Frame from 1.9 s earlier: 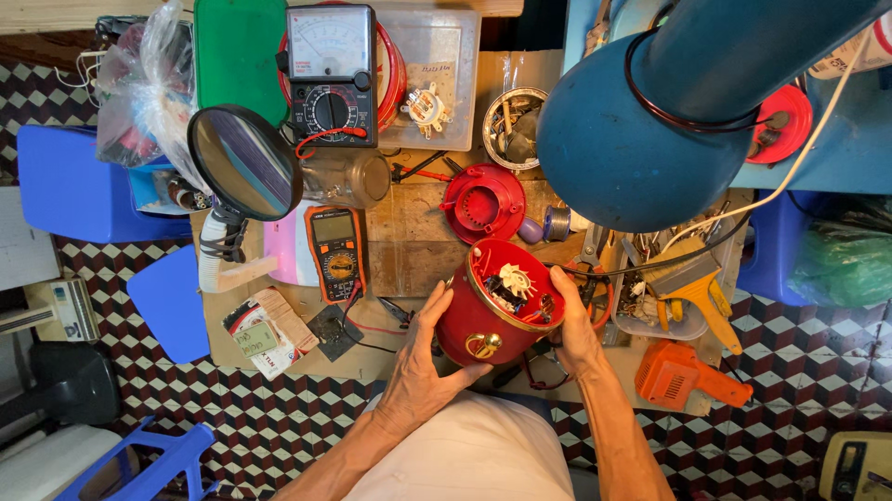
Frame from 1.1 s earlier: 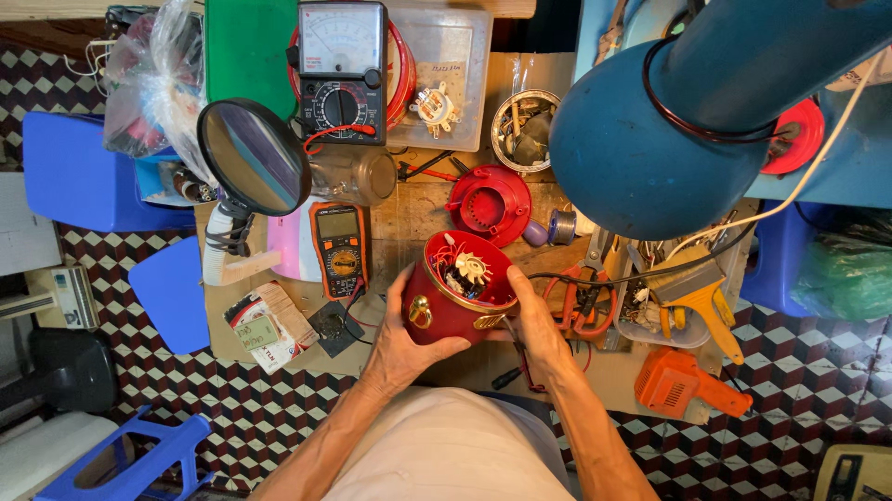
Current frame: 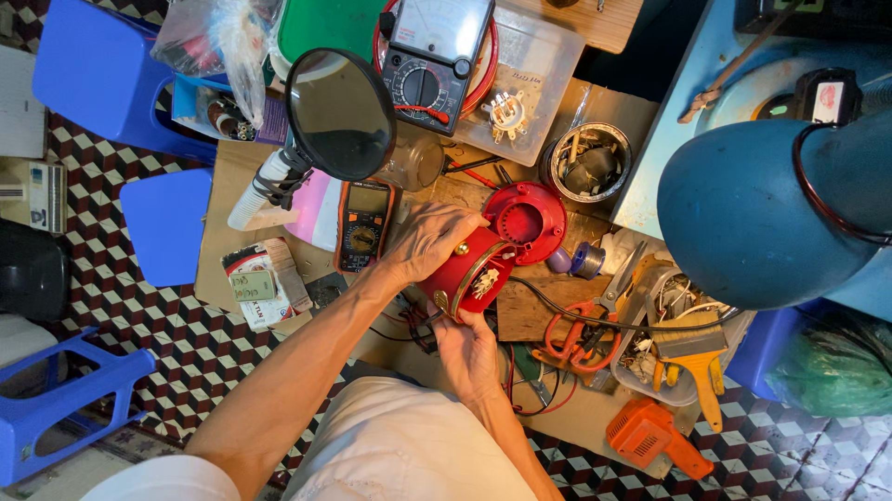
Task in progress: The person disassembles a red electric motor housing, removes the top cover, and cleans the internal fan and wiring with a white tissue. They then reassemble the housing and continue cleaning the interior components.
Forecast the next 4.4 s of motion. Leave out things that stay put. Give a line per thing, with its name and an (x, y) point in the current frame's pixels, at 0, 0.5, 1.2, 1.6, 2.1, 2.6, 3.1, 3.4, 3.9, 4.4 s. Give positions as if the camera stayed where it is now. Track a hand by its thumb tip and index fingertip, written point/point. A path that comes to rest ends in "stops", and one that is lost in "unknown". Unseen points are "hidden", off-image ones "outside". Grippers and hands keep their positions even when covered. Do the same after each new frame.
crumpled white tissue: hidden hidden hidden hidden hidden hidden hidden (654, 337) (637, 358) (616, 341)
left hand: (478, 222)/(493, 214) (499, 208)/(497, 213) (483, 309)/(465, 245) (455, 315)/(492, 293) (662, 351)/(681, 325) (698, 245)/(668, 231) (712, 254)/(687, 245) (646, 326)/(653, 310) (615, 354)/(621, 338) (593, 335)/(598, 331)
right hand: (463, 308)/(461, 283) (464, 309)/(455, 288) (522, 337)/(505, 321) (667, 495)/(628, 415) (628, 413)/(650, 385) (699, 441)/(733, 415) (729, 464)/(754, 436) (781, 430)/(742, 385) (634, 365)/(639, 338) (632, 374)/(643, 355)

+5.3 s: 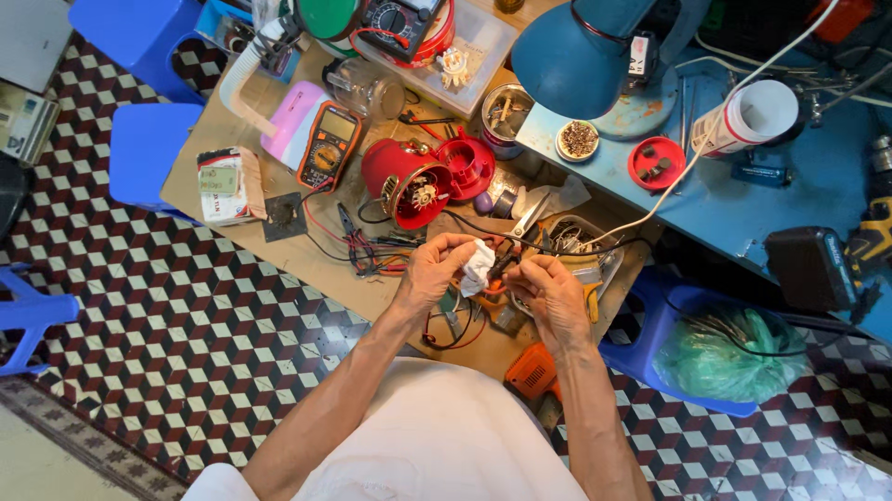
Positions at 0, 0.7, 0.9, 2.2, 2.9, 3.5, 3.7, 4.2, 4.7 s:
red motor housing with gold trim: (406, 181) (406, 181) (406, 181) (404, 193) (402, 189) (415, 197) (414, 198) (411, 203) (406, 204)
crumpled white tissue: (477, 266) (452, 258) (420, 249) (392, 235) (383, 227) (391, 226) (394, 236) (393, 248) (392, 252)
left hand: (469, 246)/(478, 245) (451, 258)/(457, 261) (417, 243)/(417, 249) (391, 238)/(377, 236) (384, 226)/(368, 221) (394, 226)/(381, 215) (399, 238)/(383, 222) (396, 249)/(380, 237) (392, 253)/(375, 244)
right hand: (529, 261)/(522, 260) (464, 257)/(465, 253) (432, 259)/(433, 257) (415, 218)/(431, 214) (402, 213)/(428, 201) (413, 226)/(438, 207) (417, 233)/(439, 213) (414, 236)/(438, 218) (413, 239)/(431, 213)

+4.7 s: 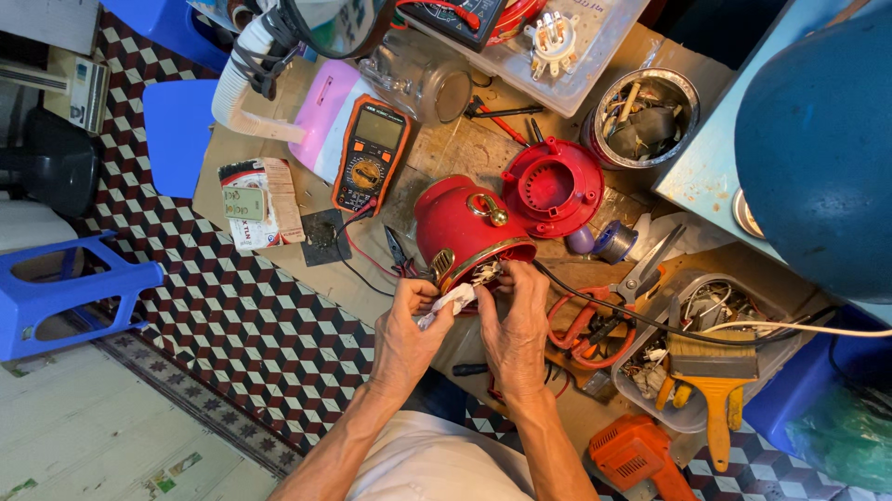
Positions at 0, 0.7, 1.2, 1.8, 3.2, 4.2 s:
red motor housing with gold trim: (470, 234) (473, 232) (472, 220) (472, 217) (472, 204) (466, 199)
crumpled white tissue: (450, 302) (466, 295) (532, 236) hidden hidden hidden
left hand: (451, 304)/(429, 289) (457, 303)/(435, 288) (458, 289)/(441, 278) (459, 287)/(443, 277) (464, 278)/(445, 268) (464, 254)/(467, 245)
right hand: (480, 290)/(507, 259) (480, 297)/(478, 297) (526, 245)/(538, 247) (500, 242)/(508, 235) (516, 252)/(508, 237) (505, 255)/(497, 248)

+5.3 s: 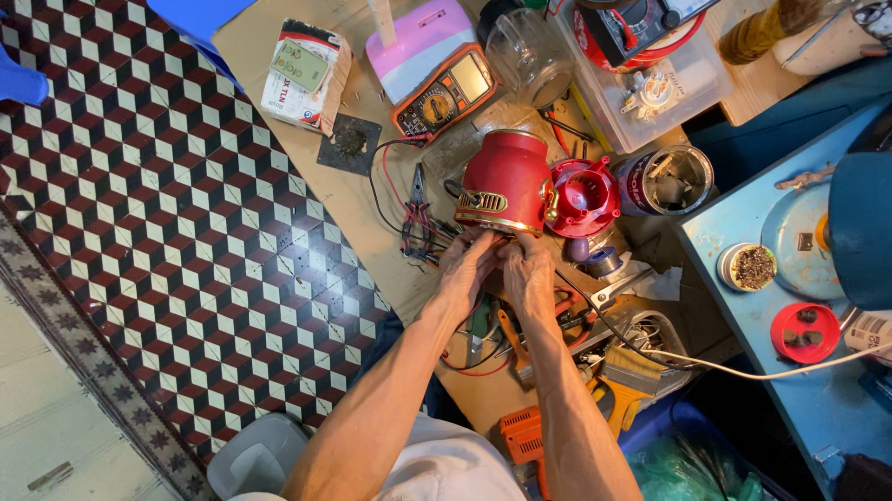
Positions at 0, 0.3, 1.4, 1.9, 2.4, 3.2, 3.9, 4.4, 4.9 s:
left hand: (492, 225)/(494, 222) (498, 227)/(483, 219) (503, 228)/(485, 222) (481, 217)/(501, 232) (484, 215)/(500, 223) (496, 241)/(485, 226) (499, 243)/(494, 217) (490, 245)/(480, 215) (494, 253)/(481, 218)

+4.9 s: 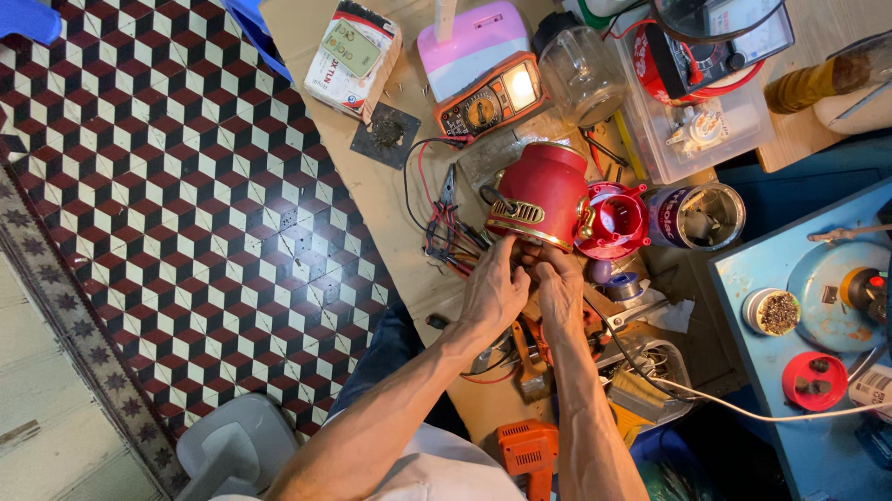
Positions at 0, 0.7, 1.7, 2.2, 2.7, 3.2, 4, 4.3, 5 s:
crumpled white tissue: hidden hidden hidden hidden hidden hidden (560, 262) (572, 308) (588, 342)
left hand: (520, 268)/(512, 231) (512, 259)/(507, 247) (517, 225)/(522, 234) (528, 243)/(530, 245) (524, 243)/(531, 258) (536, 239)/(543, 246) (519, 239)/(520, 239) (528, 278)/(527, 285) (589, 331)/(589, 338)
right hand: (541, 267)/(529, 246) (537, 267)/(522, 248) (540, 260)/(535, 245) (538, 258)/(531, 246) (540, 263)/(531, 242) (545, 252)/(540, 239) (567, 273)/(569, 272) (579, 319)/(571, 323) (595, 351)/(576, 349)

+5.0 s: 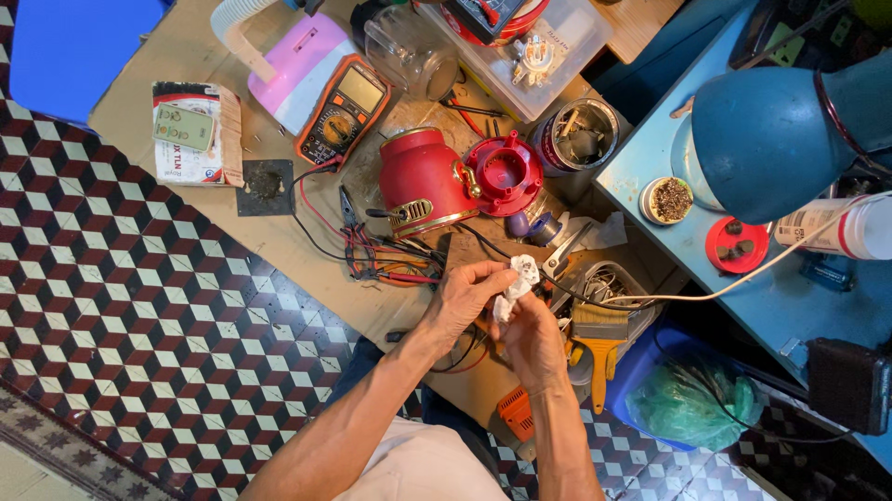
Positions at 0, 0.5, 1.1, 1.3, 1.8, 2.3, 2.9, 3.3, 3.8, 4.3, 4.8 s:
red motor housing with gold trim: (426, 181) (426, 181) (426, 181) (426, 181) (426, 181) (426, 181) (426, 181) (426, 181) (426, 181) (425, 167) (439, 207)
crumpled white tissue: (516, 285) (509, 287) (510, 291) (513, 288) (471, 264) (485, 259) (488, 279) (476, 299) (480, 280) (492, 294) (515, 285)
left hand: (508, 276)/(517, 281) (503, 270)/(507, 269) (482, 278)/(502, 278) (479, 286)/(499, 283) (453, 253)/(452, 246) (456, 265)/(456, 255) (461, 274)/(459, 262) (483, 275)/(486, 267) (452, 261)/(455, 252) (406, 217)/(389, 155) (403, 212)/(405, 167)
right hand: (526, 291)/(509, 297) (526, 288)/(530, 280) (531, 298)/(526, 292) (535, 285)/(532, 270) (472, 265)/(479, 257) (477, 272)/(469, 269) (513, 304)/(507, 287) (496, 285)/(500, 275) (485, 279)/(491, 273) (500, 291)/(500, 287) (526, 282)/(521, 278)

